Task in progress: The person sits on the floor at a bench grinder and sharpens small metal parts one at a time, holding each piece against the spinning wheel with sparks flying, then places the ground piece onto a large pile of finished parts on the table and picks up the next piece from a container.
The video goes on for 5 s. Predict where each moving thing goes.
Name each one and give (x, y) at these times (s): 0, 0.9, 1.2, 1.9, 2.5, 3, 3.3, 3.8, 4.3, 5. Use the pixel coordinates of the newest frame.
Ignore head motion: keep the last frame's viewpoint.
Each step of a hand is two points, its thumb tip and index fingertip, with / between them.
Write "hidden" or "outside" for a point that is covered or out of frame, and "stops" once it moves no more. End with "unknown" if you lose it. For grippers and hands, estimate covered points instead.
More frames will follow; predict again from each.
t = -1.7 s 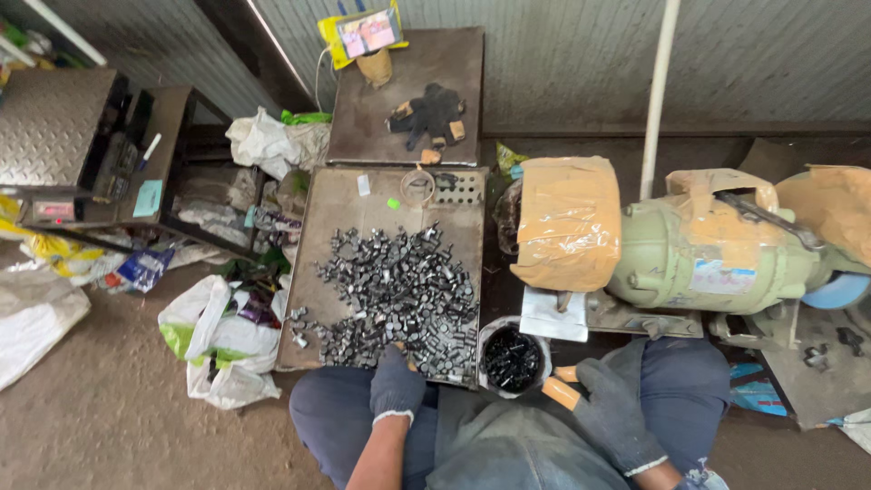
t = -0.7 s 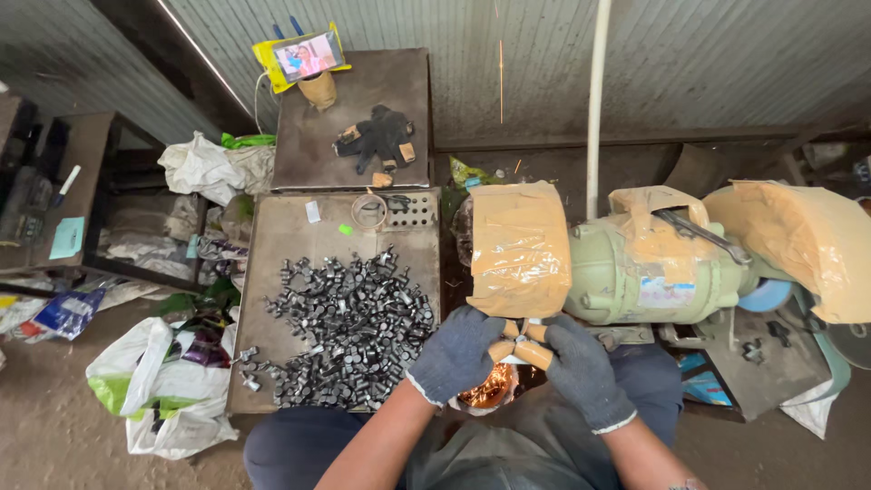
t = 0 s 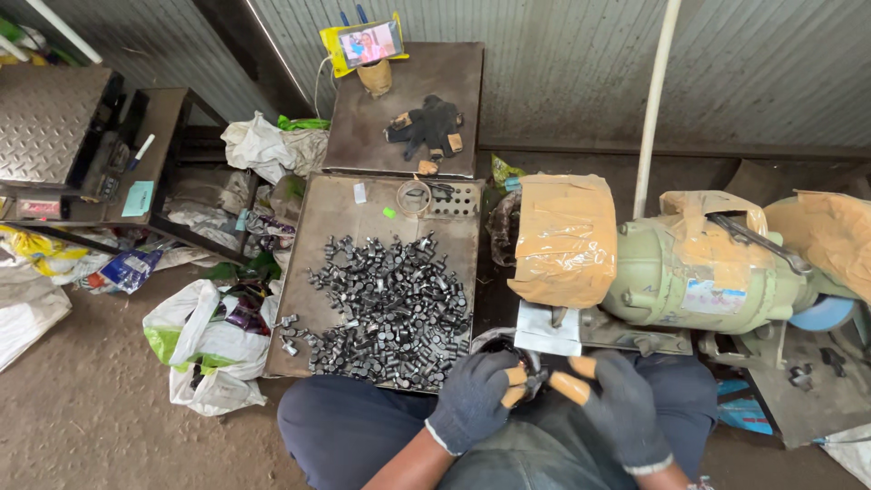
small dark metal part: hidden (560, 357) (555, 335) (549, 325) hidden hidden hidden hidden hidden hidden
small dark metal part: hidden hidden hidden hidden hidden (478, 370) (548, 337) (555, 323) (533, 326) hidden
left hand: (518, 389)/(513, 369) (542, 390)/(544, 369) (543, 337)/(533, 311) (529, 334)/(524, 320) (416, 344)/(414, 317) (478, 372)/(477, 359) (529, 345)/(519, 312) (542, 338)/(541, 323) (528, 343)/(520, 324) (412, 333)/(402, 318)
right hand: (559, 383)/(578, 361) (572, 364)/(557, 351) (564, 358)/(568, 336) (550, 337)/(561, 325) (573, 412)/(585, 395) (515, 416)/(512, 371) (556, 360)/(562, 331) (553, 346)/(557, 322) (547, 336)/(567, 325) (547, 412)/(557, 394)

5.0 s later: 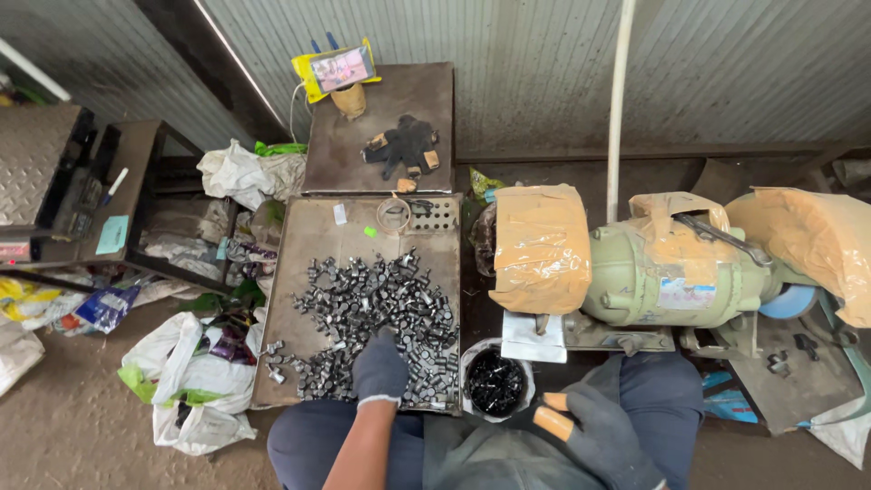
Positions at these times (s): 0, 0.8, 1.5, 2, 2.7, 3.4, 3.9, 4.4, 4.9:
small dark metal part: hidden hidden hidden hidden hidden (417, 350) (539, 348) (540, 333) (522, 336)
left hand: (403, 350)/(392, 336) (511, 356)/(502, 337) (515, 343)/(524, 326) (514, 360)/(508, 344) (398, 374)/(400, 349) (413, 354)/(409, 344) (522, 351)/(509, 319) (527, 345)/(521, 329) (515, 356)/(504, 338)
right hand: (541, 419)/(549, 399) (540, 367)/(548, 344) (545, 349)/(550, 331) (538, 346)/(556, 331) (552, 407)/(560, 386) (520, 423)/(524, 382) (554, 367)/(553, 338) (543, 351)/(546, 327) (533, 347)/(546, 333)

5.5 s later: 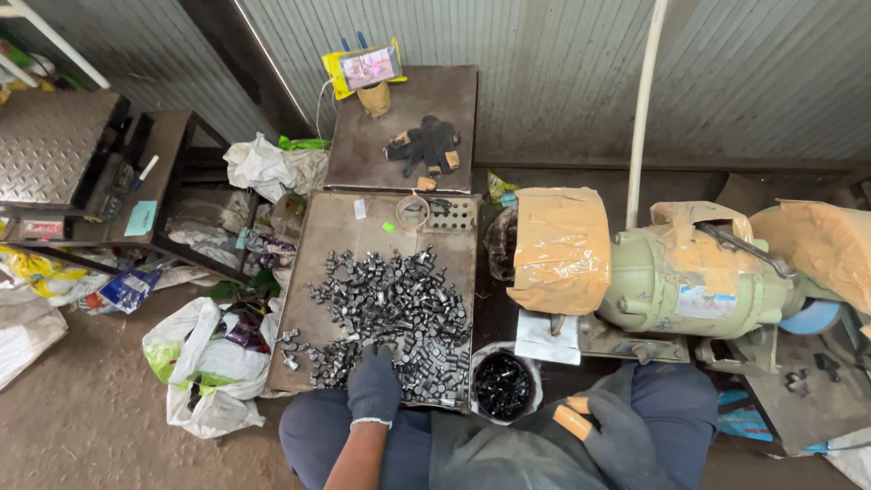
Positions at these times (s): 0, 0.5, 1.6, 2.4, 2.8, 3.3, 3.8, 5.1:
small dark metal part: hidden hidden (552, 331) (549, 333) (542, 387) hidden hidden hidden
small dark metal part: hidden hidden hidden hidden hidden hidden (538, 361) (536, 394)
left hand: (385, 367)/(386, 352) (390, 368)/(386, 354) (546, 342)/(542, 317) (532, 341)/(529, 326) (524, 397)/(521, 376) (385, 346)/(378, 328) (509, 355)/(499, 329) (514, 399)/(510, 391)
right hand: (569, 417)/(574, 399) (527, 416)/(533, 395) (562, 350)/(566, 331) (549, 349)/(561, 334) (563, 401)/(576, 379) (560, 413)/(567, 391) (553, 376)/(555, 351) (570, 412)/(580, 391)

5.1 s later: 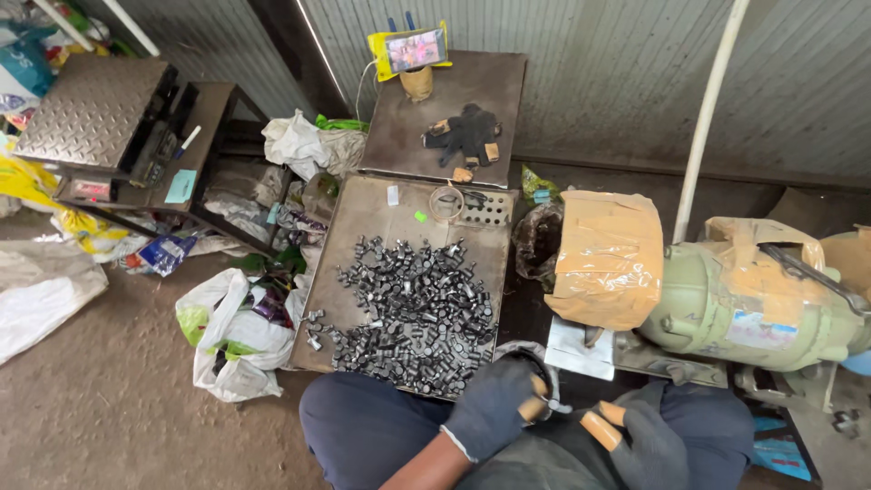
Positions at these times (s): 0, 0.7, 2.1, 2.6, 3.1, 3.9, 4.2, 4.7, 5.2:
small dark metal part: hidden (427, 343) (564, 353) hidden hidden hidden hidden hidden hidden
small dark metal part: hidden hidden hidden hidden (465, 366) (581, 347) (577, 345) hidden hidden
left hand: (534, 407)/(531, 399) (419, 340)/(423, 329) (552, 369)/(550, 356) (395, 361)/(396, 350) (455, 368)/(460, 352) (565, 360)/(562, 341) (559, 356)/(559, 337) (518, 397)/(518, 386) (426, 357)/(424, 343)
right hand: (592, 428)/(605, 407) (552, 426)/(559, 403) (580, 362)/(598, 351) (598, 438)/(610, 422) (542, 430)/(546, 377) (582, 365)/(587, 341) (583, 359)/(597, 346) (597, 426)/(613, 406) (589, 423)/(601, 405)

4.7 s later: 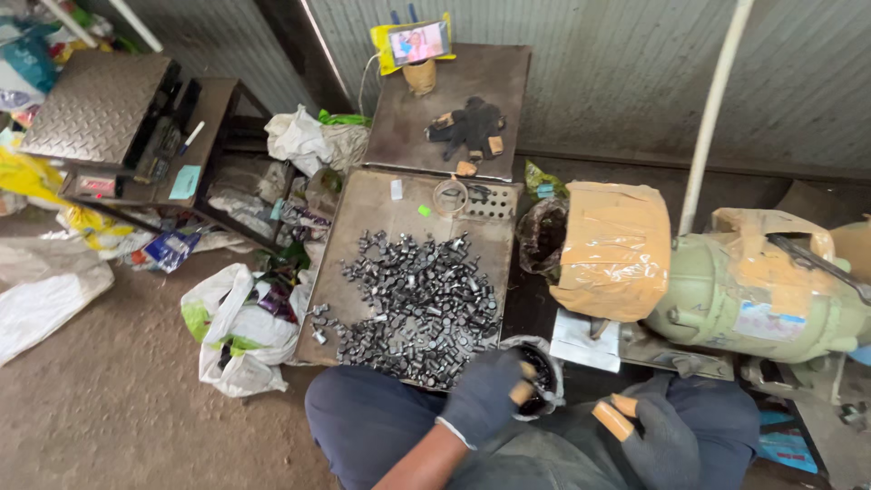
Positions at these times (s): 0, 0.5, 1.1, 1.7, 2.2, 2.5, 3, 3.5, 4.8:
small dark metal part: hidden hidden (565, 402) (589, 338) (578, 339) (568, 390) hidden hidden hidden
left hand: (523, 389)/(523, 378) (431, 350)/(429, 337) (566, 425)/(561, 392) (575, 346)/(579, 328) (566, 351)/(563, 332) (543, 408)/(545, 389) (437, 352)/(438, 342) (573, 355)/(568, 325) (477, 365)/(472, 349)
right hand: (602, 418)/(618, 399) (594, 415)/(606, 397) (570, 421)/(565, 402) (590, 357)/(594, 334) (583, 350)/(598, 333) (594, 403)/(596, 384) (577, 427)/(588, 409) (601, 371)/(606, 353) (610, 431)/(619, 411)

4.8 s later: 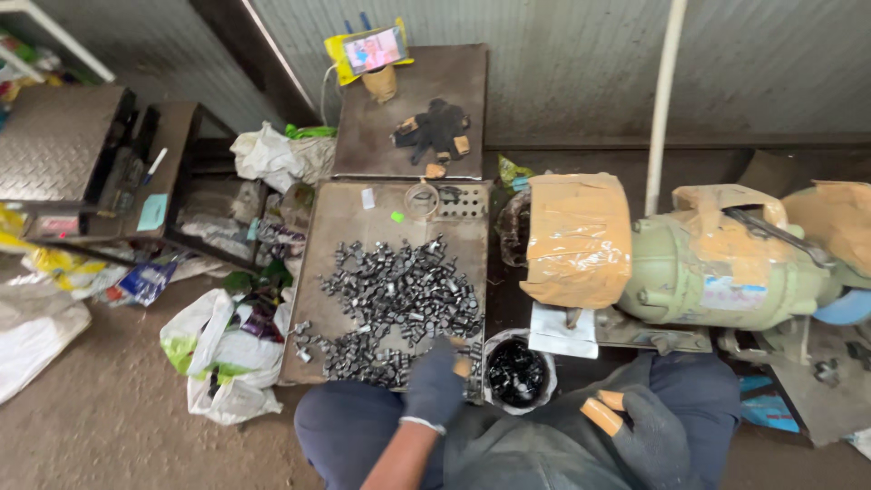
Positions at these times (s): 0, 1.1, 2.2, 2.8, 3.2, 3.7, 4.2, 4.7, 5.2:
small dark metal part: hidden hidden hidden (468, 369) (568, 330) (569, 328) (553, 328) hidden hidden
left hand: (464, 365)/(459, 349) (558, 333)/(560, 303) (461, 366)/(463, 350) (454, 373)/(454, 353) (556, 338)/(547, 309) (553, 338)/(552, 321) (545, 343)/(538, 325) (438, 378)/(428, 364) (478, 383)/(481, 366)
right hand: (600, 415)/(607, 394) (571, 343)/(577, 325) (590, 418)/(609, 405) (540, 414)/(543, 364) (584, 352)/(589, 328) (571, 345)/(576, 321) (563, 336)/(581, 322) (599, 414)/(610, 396) (544, 413)/(548, 369)

